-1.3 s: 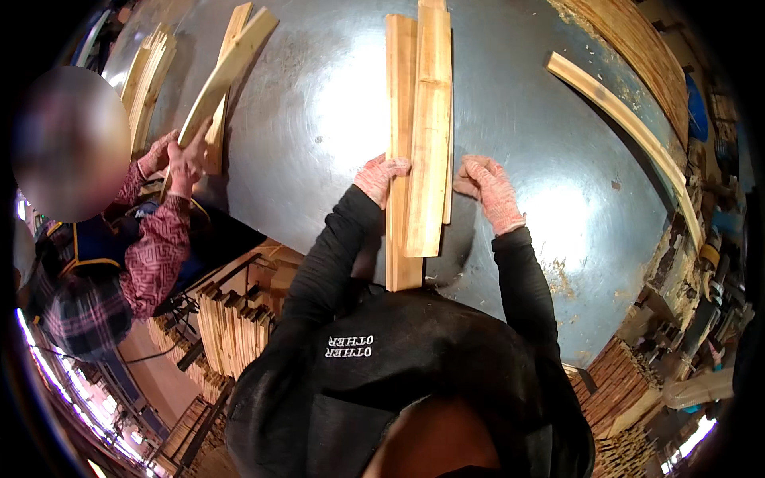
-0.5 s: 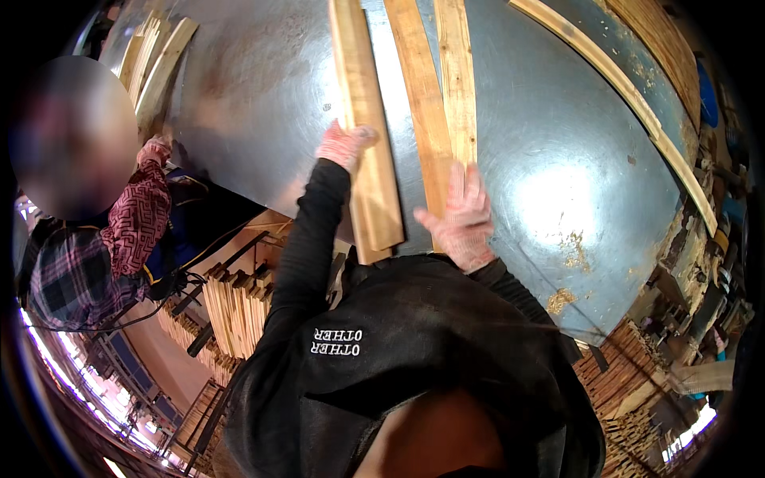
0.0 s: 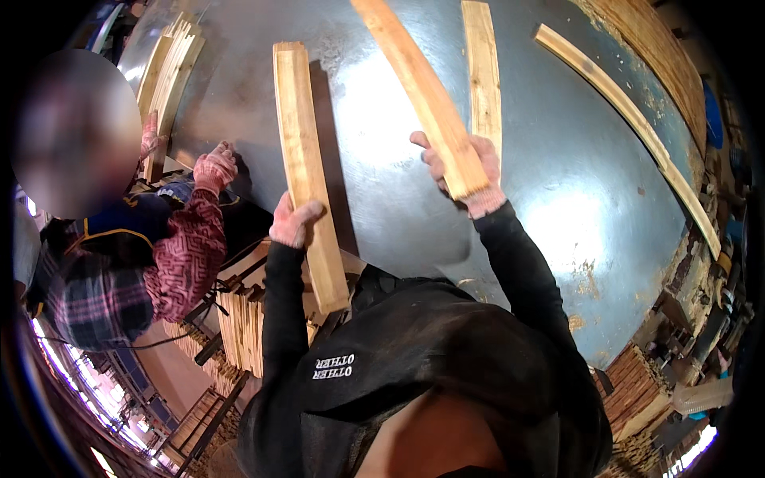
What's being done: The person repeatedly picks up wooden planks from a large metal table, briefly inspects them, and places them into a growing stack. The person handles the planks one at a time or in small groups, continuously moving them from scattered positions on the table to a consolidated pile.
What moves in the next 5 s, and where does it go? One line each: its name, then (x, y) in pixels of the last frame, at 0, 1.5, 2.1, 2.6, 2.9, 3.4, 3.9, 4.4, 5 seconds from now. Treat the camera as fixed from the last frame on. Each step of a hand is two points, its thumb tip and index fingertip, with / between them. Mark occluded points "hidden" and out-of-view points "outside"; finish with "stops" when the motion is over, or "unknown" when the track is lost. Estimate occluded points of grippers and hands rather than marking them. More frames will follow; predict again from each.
bunch of pale wooden planks: (306, 173) (393, 115) (388, 122) outside outside outside outside hidden hidden
yellow wooden plank with small knots: (612, 92) (670, 158) (673, 98) (558, 169) (469, 159) (359, 129) (307, 104) hidden hidden
red-streaked wooden plank: (696, 209) (721, 216) (707, 228) (653, 266) (546, 186) (372, 70) (362, 101) (300, 111) (163, 78)
left hand: (315, 205)/(314, 187) (360, 163)/(335, 141) (358, 150)/(328, 134) (403, 197)/(393, 163) (430, 234)/(430, 213) (364, 216)/(362, 196) (390, 172)/(365, 128) (309, 139)/(303, 138) (184, 108)/(177, 110)
right hand: (464, 139)/(417, 142) (667, 172)/(677, 160) (678, 139)/(679, 109) (670, 113)/(632, 68) (537, 115)/(525, 116) (370, 116)/(381, 112) (457, 136)/(461, 121) (515, 195)/(531, 166) (414, 181)/(428, 152)

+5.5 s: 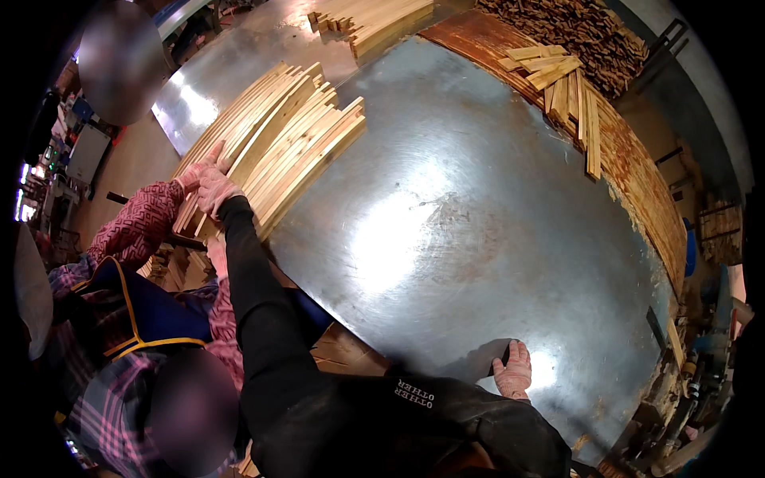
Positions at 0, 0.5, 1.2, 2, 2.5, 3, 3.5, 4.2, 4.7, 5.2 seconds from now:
orange-toned wooden plank: hidden (630, 245) (630, 245) (630, 245) (655, 328) (598, 323) (607, 311) (579, 331) (560, 334) (550, 341)
yellow wooden plank: hidden hidden (685, 357) (685, 357) (675, 337) (621, 323) (626, 331) (598, 343) (585, 353) (587, 361)
golden wooden plank: hidden hidden hidden hidden (687, 371) (687, 371) (659, 307) (609, 344) (593, 349) (593, 358)
left hand: (225, 174)/(211, 171) (456, 308)/(453, 282) (540, 392)/(559, 377) (649, 331)/(664, 306) (647, 315)/(665, 298) (569, 333)/(586, 303) (608, 339)/(599, 337) (577, 354)/(574, 351) (557, 360)/(549, 352) (536, 352)/(542, 356)
right hand: (496, 363)/(515, 342) (493, 377)/(500, 363) (538, 446)/(546, 439) (562, 402)/(568, 392) (548, 412)/(550, 394) (603, 391)/(603, 385) (664, 323)/(661, 322) (579, 367)/(599, 341) (558, 377)/(587, 354) (577, 382)/(584, 357)

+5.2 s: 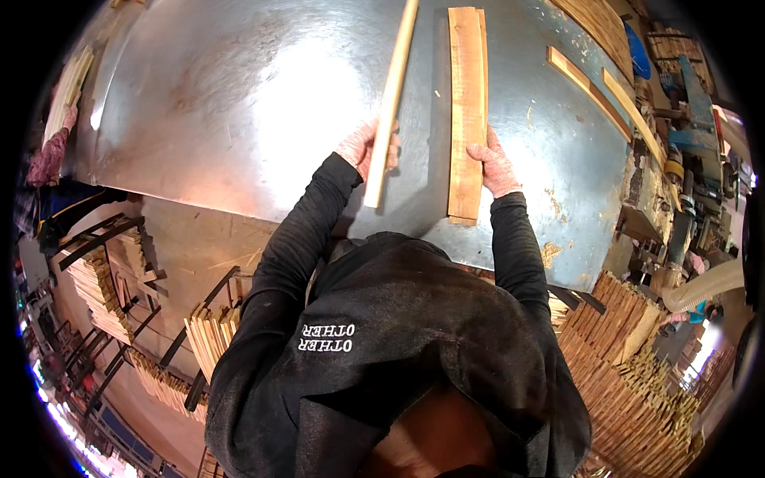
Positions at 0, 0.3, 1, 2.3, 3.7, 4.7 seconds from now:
orange-toned wooden plank: (392, 102) (385, 111) (412, 115) (348, 106) outside outside
yellow wooden plank: (467, 114) (465, 114) (444, 116) (415, 106) (400, 68) (365, 88)
golden wooden plank: (483, 114) (484, 100) (465, 110) (441, 90) (420, 60) (391, 67)
light wooden plank: (591, 90) (591, 90) (591, 90) (591, 90) (591, 90) outside
left hand: (372, 117)/(397, 125) (360, 125)/(379, 135) (426, 142)/(409, 128) (341, 131)/(334, 129) (141, 46)/(131, 56) outside
right hand: (471, 147)/(478, 121) (465, 140)/(470, 116) (443, 146)/(446, 127) (417, 144)/(450, 121) (391, 172)/(424, 135) (407, 184)/(434, 149)

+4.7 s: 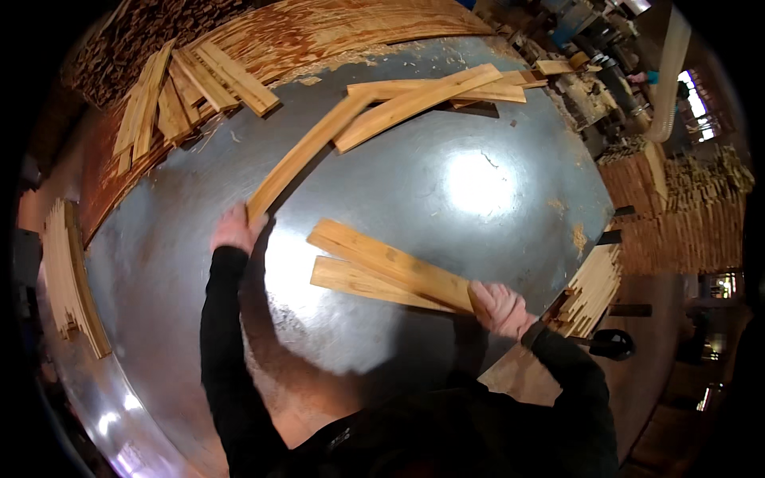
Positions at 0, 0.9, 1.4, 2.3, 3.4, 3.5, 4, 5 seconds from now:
golden wooden plank: (394, 263) (338, 263) (347, 292) (298, 317) (302, 383) stops
light wooden plank: (305, 153) (304, 285) (328, 304) (281, 321) (276, 393) stops
pair of light wooden planks: (412, 103) (391, 108) (374, 283) (325, 333) (317, 384) stops
pair of tan wooden planks: hidden hidden (497, 155) (497, 155) (499, 162) (472, 178) (381, 248) (336, 379)
tan wooden plank: hidden hidden hidden (547, 131) (547, 131) (547, 131) (508, 144) (511, 367)
left hand: (265, 222)/(244, 208) (397, 285)/(363, 302) (388, 300)/(367, 304) (369, 356)/(304, 367) (487, 251)/(466, 234) (486, 275)/(466, 260) (439, 351)/(406, 339) (406, 410)/(383, 423)
right hand: (479, 322)/(474, 284) (439, 123)/(430, 106) (386, 298)/(379, 277) (360, 351)/(353, 330) (501, 218)/(488, 195) (476, 251)/(466, 227) (456, 177)/(480, 148) (464, 350)/(437, 313)

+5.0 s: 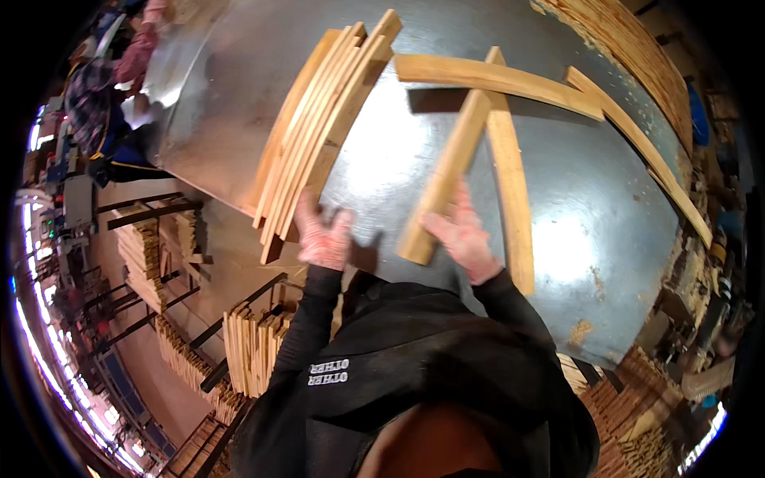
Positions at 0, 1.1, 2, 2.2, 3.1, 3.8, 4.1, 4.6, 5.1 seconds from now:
tan wooden plank: (448, 173) (235, 102) (238, 60) (238, 60) (238, 60) (238, 60) (238, 60) hidden hidden
yellow wooden plank: (500, 79) (499, 165) (438, 87) (409, 86) (419, 134) (447, 137) (456, 133) (444, 84) outside
golden wooden plank: (512, 173) (519, 190) (477, 138) (439, 98) (408, 131) (426, 124) (434, 125) (415, 94) outside
pinkish wooden plank: hidden hidden (493, 28) (493, 28) (479, 81) (565, 147) (479, 137) (411, 84) outside
left hand: (336, 212)/(313, 199) (215, 186)/(209, 184) (384, 190)/(383, 177) (394, 195)/(378, 177) (379, 215)/(381, 212) (407, 226)/(407, 221) (420, 213)/(413, 212) (413, 185)/(408, 174) (263, 2)/(245, 10)
right hand: (428, 221)/(446, 182) (494, 250)/(538, 226) (456, 153)/(467, 149) (419, 142)/(447, 117) (471, 137)/(500, 119) (563, 181)/(548, 173) (489, 182)/(484, 166) (551, 168)/(567, 154) (505, 164)/(518, 142)

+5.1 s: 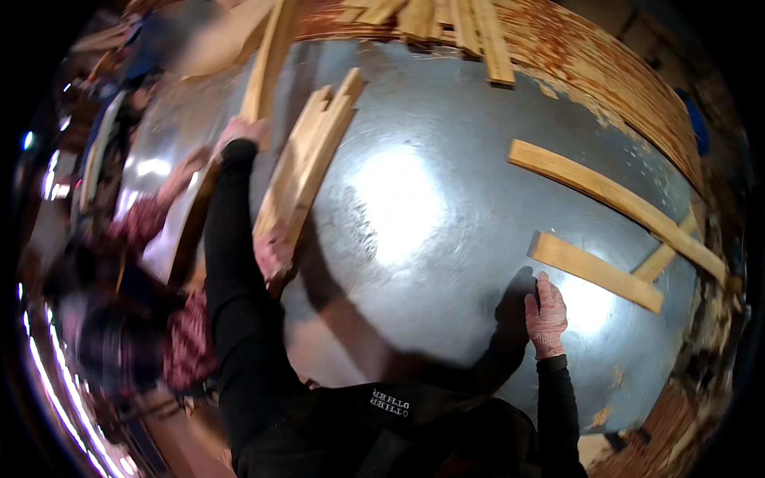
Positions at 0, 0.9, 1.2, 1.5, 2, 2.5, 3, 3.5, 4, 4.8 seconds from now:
yellow wooden plank: (598, 270) (514, 249) (518, 263) (514, 300) (465, 256) (287, 425) outside (266, 463) (254, 423) hidden
golden wooden plank: (604, 191) (622, 273) (600, 266) (606, 201) (580, 157) (572, 186) (562, 190) (552, 239) (558, 272) (517, 307)
pinkish wooden plank: hidden (653, 213) (653, 213) (653, 213) (572, 184) (583, 178) (584, 200) (567, 258) (517, 285) (369, 282)
left hand: (262, 125)/(244, 131) (511, 243)/(519, 247) (483, 235)/(526, 248) (515, 326)/(520, 320) (472, 351)/(472, 339) (395, 430)/(377, 426) (330, 469)/(336, 472) (287, 426)/(287, 427) (360, 370)/(361, 357) (360, 321)/(334, 306)
right hand: (530, 294)/(542, 270) (579, 280)/(598, 251) (613, 308)/(633, 278) (622, 256)/(640, 230) (607, 206)/(609, 174) (599, 224)/(616, 209) (586, 242)/(607, 238) (557, 293)/(579, 286) (537, 320)/(581, 299) (517, 369)/(525, 341)

